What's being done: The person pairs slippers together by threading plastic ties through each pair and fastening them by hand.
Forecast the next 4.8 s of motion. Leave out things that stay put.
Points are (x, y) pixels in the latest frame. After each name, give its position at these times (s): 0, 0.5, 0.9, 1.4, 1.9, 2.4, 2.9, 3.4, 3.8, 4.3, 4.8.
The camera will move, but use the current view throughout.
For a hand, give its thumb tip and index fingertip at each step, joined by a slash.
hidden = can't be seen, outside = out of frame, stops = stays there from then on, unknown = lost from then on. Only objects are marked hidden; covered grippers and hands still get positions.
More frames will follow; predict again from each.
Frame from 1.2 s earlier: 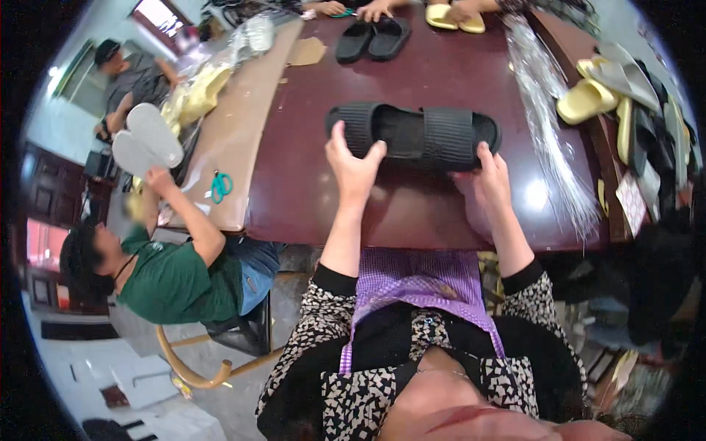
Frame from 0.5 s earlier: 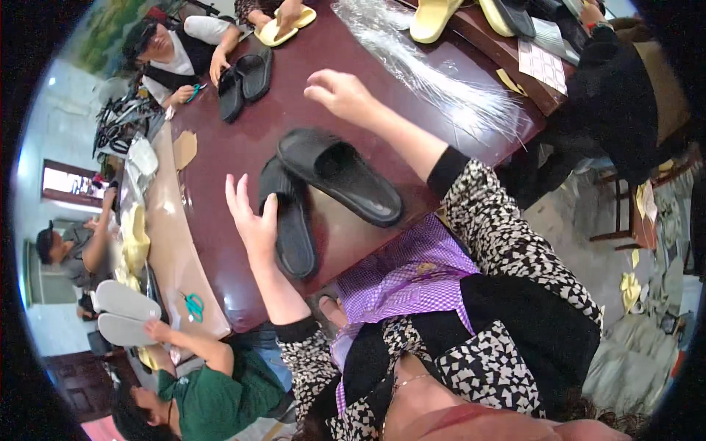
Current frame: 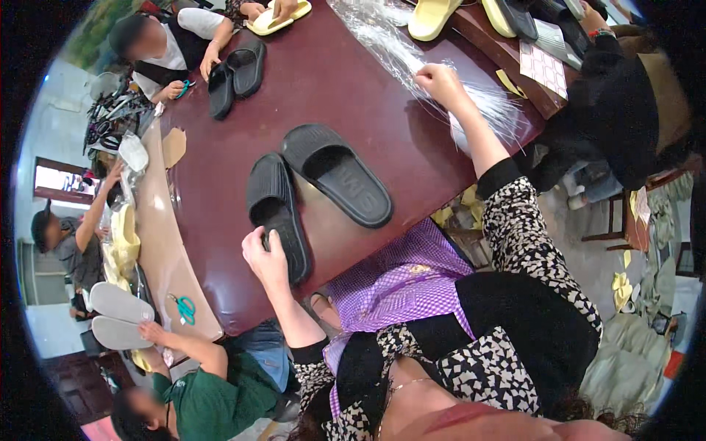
thin clear plastic tie: hidden hidden hidden hidden hidden hidden (442, 112) (436, 110) (432, 127) (381, 228) (302, 325)
left hand: (270, 234)/(259, 228) (278, 230)/(266, 222) (291, 229)/(282, 218) (293, 232)/(284, 220) (298, 231)/(288, 219) (309, 230)/(301, 218) (354, 184)/(348, 170) (435, 110)/(435, 113) (427, 121)/(426, 120) (379, 249)/(380, 247) (298, 331)/(300, 328)
right hand: (413, 78)/(414, 75) (415, 78)/(423, 78) (409, 81)/(416, 80) (422, 85)/(426, 84) (424, 91)/(426, 88) (409, 84)/(414, 80) (417, 73)/(414, 68) (417, 71)/(416, 67) (408, 65)/(406, 59) (407, 89)/(402, 83) (401, 92)/(398, 89)

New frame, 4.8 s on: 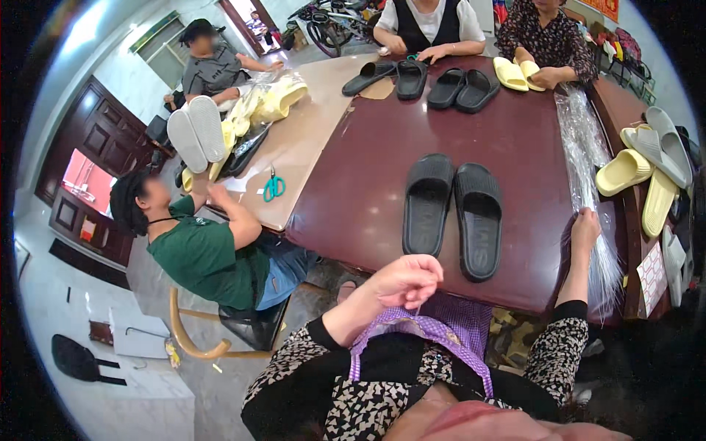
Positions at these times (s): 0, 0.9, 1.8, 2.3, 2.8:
thin clear plastic tie: (443, 280) (486, 257) (498, 258) (482, 250) (478, 197)
left hand: (435, 281)/(438, 281) (465, 228)/(475, 217) (483, 261)/(485, 256) (475, 259)/(473, 258) (464, 202)/(459, 206)
right hand: (584, 214)/(584, 211) (487, 244)/(483, 236) (526, 233)/(525, 234) (503, 235)/(504, 241) (491, 192)/(496, 203)

